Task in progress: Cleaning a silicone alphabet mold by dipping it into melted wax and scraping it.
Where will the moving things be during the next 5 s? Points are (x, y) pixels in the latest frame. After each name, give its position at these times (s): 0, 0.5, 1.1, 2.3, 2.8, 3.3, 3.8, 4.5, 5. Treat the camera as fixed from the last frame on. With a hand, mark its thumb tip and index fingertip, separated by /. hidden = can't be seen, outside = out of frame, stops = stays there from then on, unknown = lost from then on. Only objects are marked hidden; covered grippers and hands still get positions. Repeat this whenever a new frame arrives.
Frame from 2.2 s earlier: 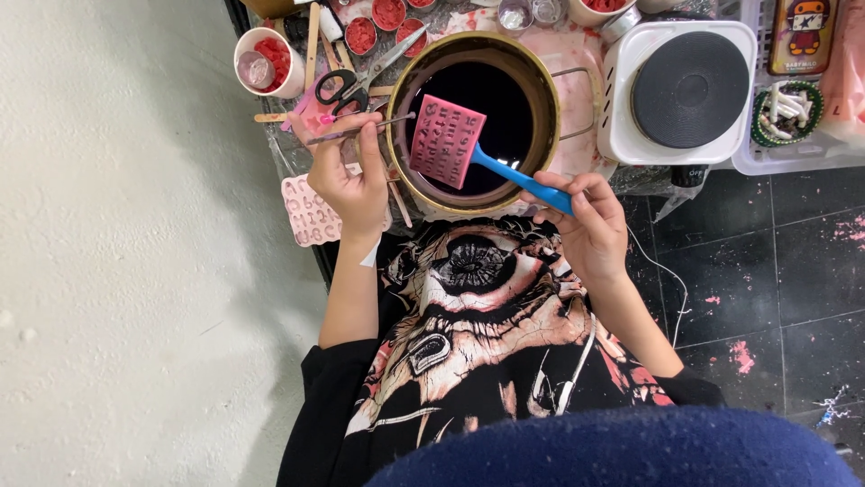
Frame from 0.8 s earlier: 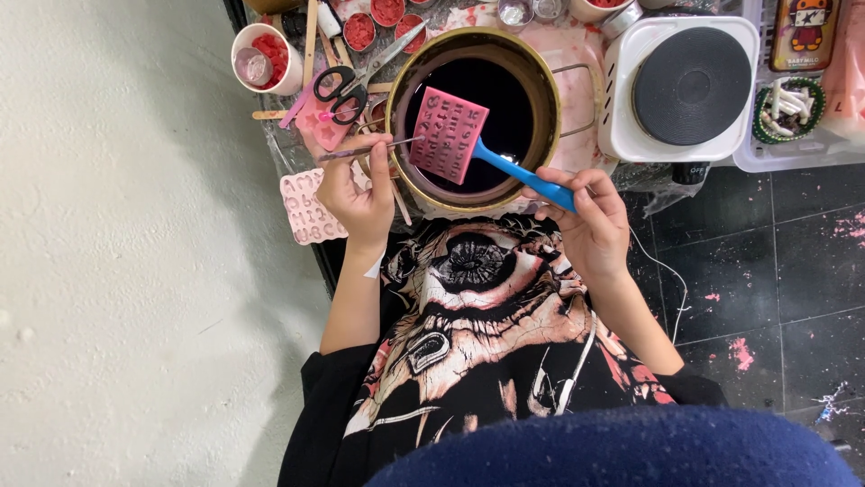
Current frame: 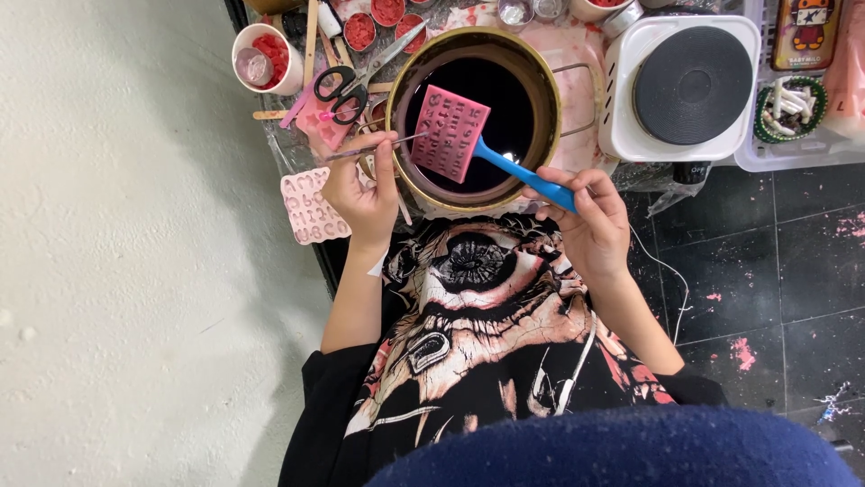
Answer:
dark pink silicone alphabet mold: (450, 134) (450, 134) (450, 134) (450, 134) (452, 133) (458, 139) (450, 135) (438, 115) (436, 110)
blue silicone spatula: (526, 176) (526, 176) (525, 176) (525, 176) (527, 175) (530, 174) (516, 159) (485, 155) (481, 150)
thin metal scraping tool: (377, 146) (353, 146) (361, 147) (397, 143) (367, 144) (379, 142) (379, 144) (377, 123) (376, 129)
left hand: (383, 140)/(382, 137) (358, 142)/(352, 136) (370, 142)/(367, 138) (406, 134)/(405, 136) (375, 139)/(372, 134) (388, 136)/(389, 138) (387, 138)/(388, 139) (383, 118)/(385, 119) (386, 125)/(390, 126)
right hand: (583, 189)/(575, 186) (586, 189)/(576, 184) (585, 189)/(577, 184) (584, 187)/(574, 184) (584, 187)/(575, 184) (575, 183)/(565, 178) (556, 155)/(559, 137) (505, 185)/(510, 175) (496, 177)/(503, 172)

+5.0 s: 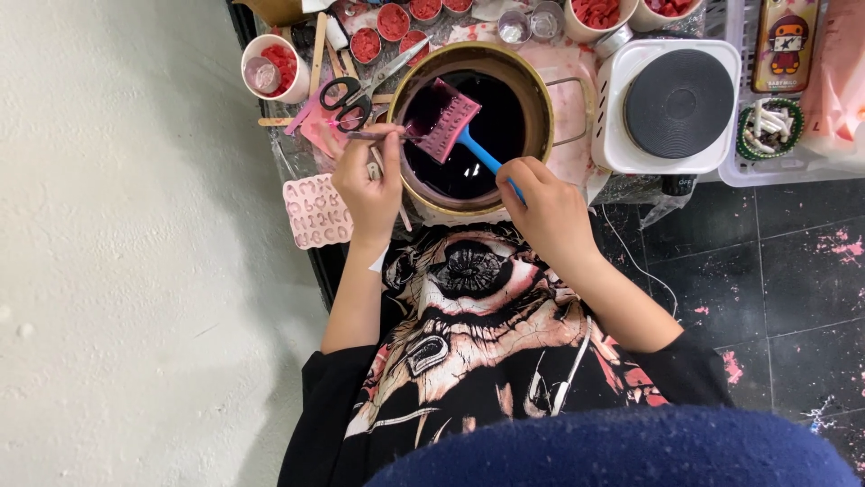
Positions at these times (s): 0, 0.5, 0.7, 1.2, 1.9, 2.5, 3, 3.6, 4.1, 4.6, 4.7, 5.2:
dark pink silicone alphabet mold: (442, 119) (444, 117) (446, 116) (446, 111) (454, 119) (451, 119) (451, 119) (449, 125) (452, 132) (448, 133) (450, 132) (464, 134)
blue silicone spatula: (485, 158) (484, 159) (485, 161) (494, 165) (527, 173) (565, 167) (571, 168) (544, 164) (518, 171) (520, 169) (521, 169) (538, 172)
thin metal scraping tool: (384, 135) (420, 131) (431, 133) (421, 139) (407, 147) (403, 154) (400, 147) (398, 118) (392, 121) (387, 130) (381, 132) (378, 135)
left hand: (394, 132)/(398, 133) (437, 130)/(437, 132) (447, 132)/(444, 137) (456, 137)/(455, 131) (418, 143)/(419, 148) (411, 150)/(411, 153) (407, 142)/(407, 149) (409, 116)/(407, 116) (410, 122)/(408, 124) (401, 128)/(402, 132) (396, 129)/(397, 132) (378, 132)/(387, 128)
right hand: (500, 184)/(506, 179) (500, 189)/(505, 183) (499, 190)/(504, 184) (513, 187)/(522, 182) (567, 197)/(574, 186) (635, 193)/(634, 179) (640, 185)/(637, 180) (597, 189)/(608, 176) (567, 199)/(570, 188) (580, 196)/(579, 188) (584, 195)/(583, 188) (604, 199)/(602, 195)

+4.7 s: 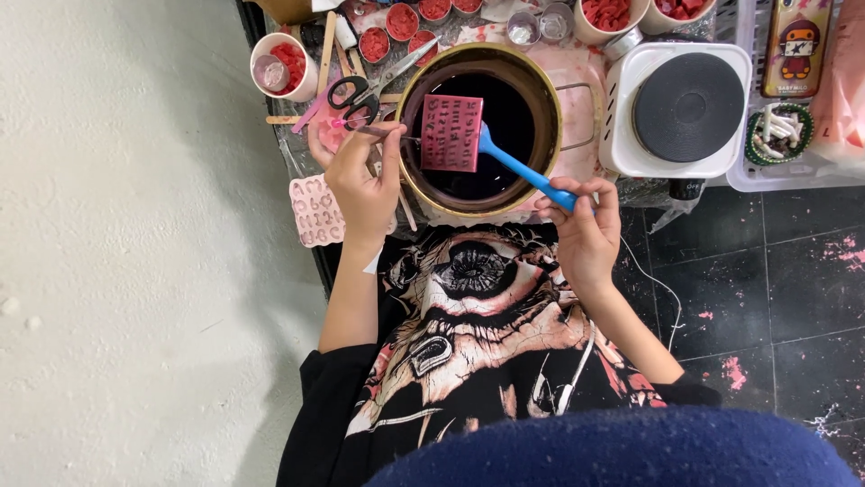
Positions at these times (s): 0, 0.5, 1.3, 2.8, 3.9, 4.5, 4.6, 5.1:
dark pink silicone alphabet mold: (451, 133) (466, 135) (489, 130) (488, 137) (507, 117) (496, 128) (491, 133) (487, 135)
blue silicone spatula: (522, 170) (539, 173) (560, 169) (560, 171) (580, 160) (571, 166) (567, 168) (564, 168)
thin metal scraping tool: (383, 133) (379, 135) (426, 97) (438, 99) (460, 154) (449, 96) stops
left hand: (397, 129)/(399, 133) (379, 132)/(389, 129) (430, 107)/(425, 98) (432, 105)/(430, 99) (443, 158)/(454, 149) (441, 102)/(439, 92) (443, 98)/(441, 88) (429, 102)/(439, 87)
right hand: (585, 196)/(584, 189) (605, 201)/(603, 196) (635, 202)/(632, 196) (644, 202)/(640, 197) (659, 196)/(657, 188) (653, 198)/(650, 194) stops

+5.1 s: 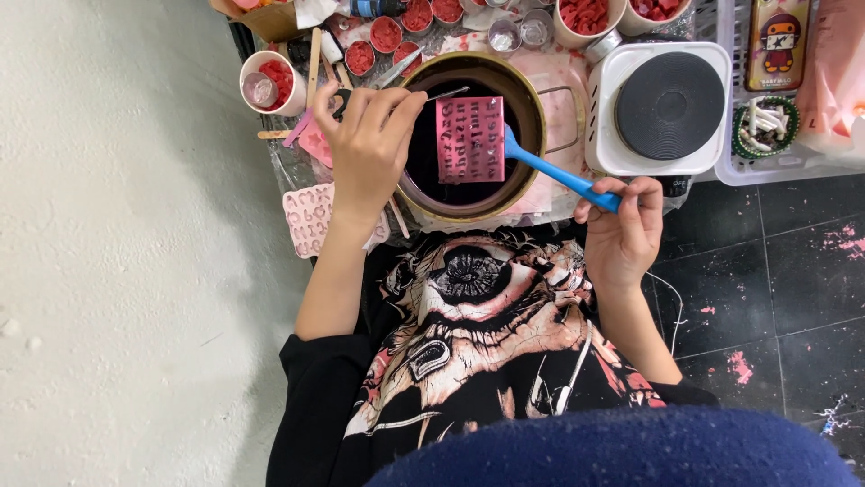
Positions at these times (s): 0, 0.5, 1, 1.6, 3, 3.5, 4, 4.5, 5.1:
dark pink silicone alphabet mold: (470, 139) (475, 132) (480, 127) (471, 135) (465, 140) (477, 128) (484, 119) stops
blue silicone spatula: (549, 169) (552, 165) (556, 163) (549, 166) (543, 168) (553, 162) (559, 156) stops
thin metal scraping tool: (430, 97) (444, 123) (454, 161) (451, 102) (453, 104) (468, 144) (460, 160) (456, 140) (446, 158)
left hand: (412, 109)/(420, 94) (423, 128)/(438, 115) (434, 169)/(446, 155) (437, 109)/(439, 98) (443, 113)/(446, 103) (454, 152)/(462, 141) (443, 164)/(452, 155) (438, 149)/(448, 139) (433, 163)/(439, 155)

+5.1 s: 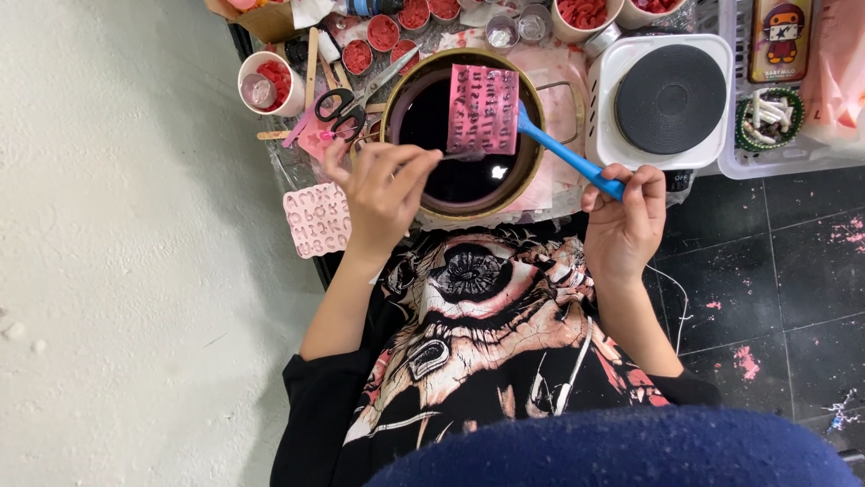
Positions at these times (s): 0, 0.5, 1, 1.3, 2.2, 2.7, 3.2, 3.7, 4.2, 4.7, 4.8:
thin metal scraping tool: (443, 156) (433, 131) (443, 145) (450, 156) (440, 147) (422, 156) (399, 169) (383, 186) (379, 183) (384, 200) (382, 202)
left hand: (431, 161)/(437, 153) (425, 138)/(424, 131) (435, 151)/(434, 144) (442, 161)/(441, 154) (433, 154)/(432, 149) (417, 162)/(414, 156) (377, 182)/(389, 168) (369, 195)/(376, 186) (364, 197)/(373, 183) (370, 212)/(378, 201) (368, 214)/(374, 204)

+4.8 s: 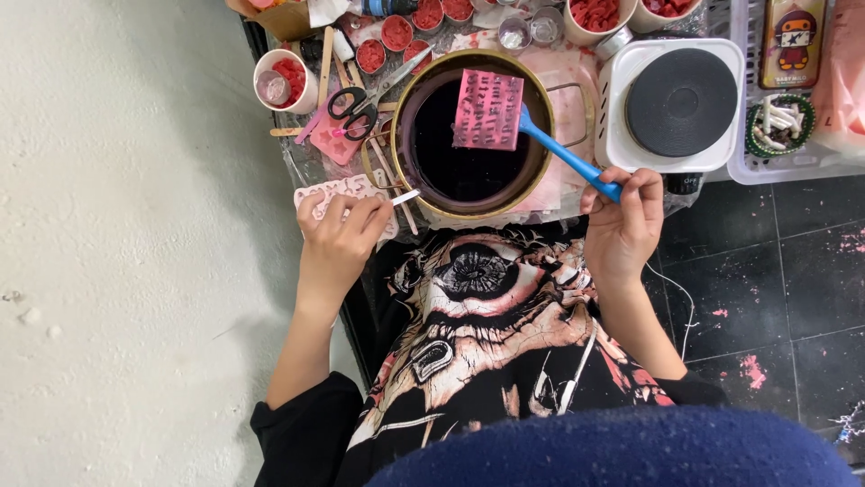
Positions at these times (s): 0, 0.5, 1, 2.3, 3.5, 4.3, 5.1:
dark pink silicone alphabet mold: (488, 110) (476, 123) (477, 128) (481, 118) (474, 121) (476, 115) (465, 129)
blue silicone spatula: (558, 152) (549, 158) (552, 162) (552, 157) (548, 160) (548, 157) (539, 163)
thin metal scraping tool: (392, 202) (398, 179) (424, 147) (424, 147) (436, 161) (457, 171) (443, 148)
left hand: (378, 214)/(384, 204) (388, 185)/(387, 179) (417, 154)/(416, 149) (417, 154)/(416, 149) (430, 166)/(430, 159) (452, 178)/(451, 167) (438, 157)/(436, 150)

